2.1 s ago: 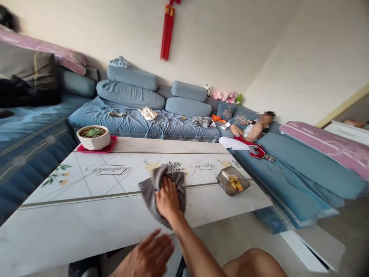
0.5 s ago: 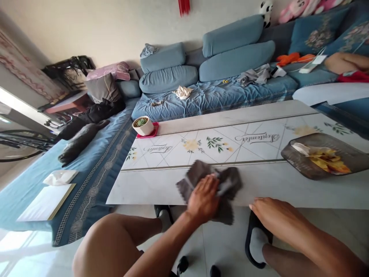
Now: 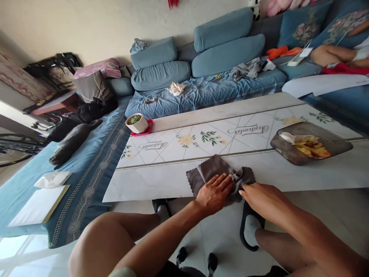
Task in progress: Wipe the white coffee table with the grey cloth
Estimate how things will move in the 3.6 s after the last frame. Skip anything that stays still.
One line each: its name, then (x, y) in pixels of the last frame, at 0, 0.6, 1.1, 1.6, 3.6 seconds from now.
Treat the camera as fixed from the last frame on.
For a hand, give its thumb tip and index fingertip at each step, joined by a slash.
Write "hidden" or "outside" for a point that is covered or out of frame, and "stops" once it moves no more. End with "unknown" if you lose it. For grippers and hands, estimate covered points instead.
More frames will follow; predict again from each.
grey cloth: (219, 179) (190, 184) (199, 185) (171, 170) (150, 168)
left hand: (223, 195)/(229, 182) (190, 200)/(203, 197) (199, 201)/(212, 196) (180, 168)/(180, 157) (157, 164)/(157, 155)
right hand: (243, 191)/(248, 200) (243, 191)/(248, 199) (242, 189)/(246, 196) (239, 201)/(238, 200) (249, 186)/(252, 190)

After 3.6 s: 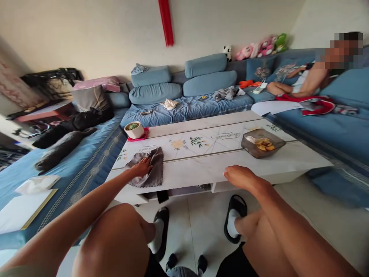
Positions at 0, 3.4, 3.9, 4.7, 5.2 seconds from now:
grey cloth: (146, 167) (183, 167) (133, 153) (120, 182) (194, 174)
left hand: (152, 163)/(152, 156) (187, 162)/(187, 152) (131, 148)/(128, 145) (116, 180)/(116, 173) (206, 178)/(203, 164)

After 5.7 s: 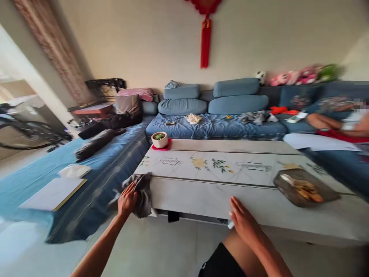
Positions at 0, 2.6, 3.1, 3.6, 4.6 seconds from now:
grey cloth: (134, 194) (179, 154) (181, 145) (200, 146) (191, 153)
left hand: (135, 191)/(138, 183) (183, 152)/(179, 148) (183, 141)/(178, 139) (206, 142)/(204, 140) (199, 153)/(198, 148)
right hand: (232, 211)/(228, 199) (227, 206)/(224, 191) unknown

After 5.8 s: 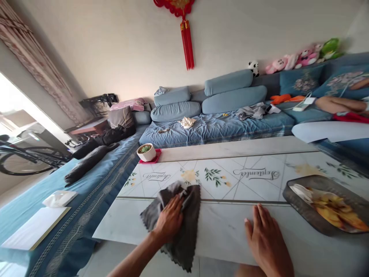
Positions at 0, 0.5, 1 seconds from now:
grey cloth: (174, 222) (177, 181) (176, 179)
left hand: (181, 208)/(186, 193) (182, 179)/(184, 170) (181, 176)/(182, 169)

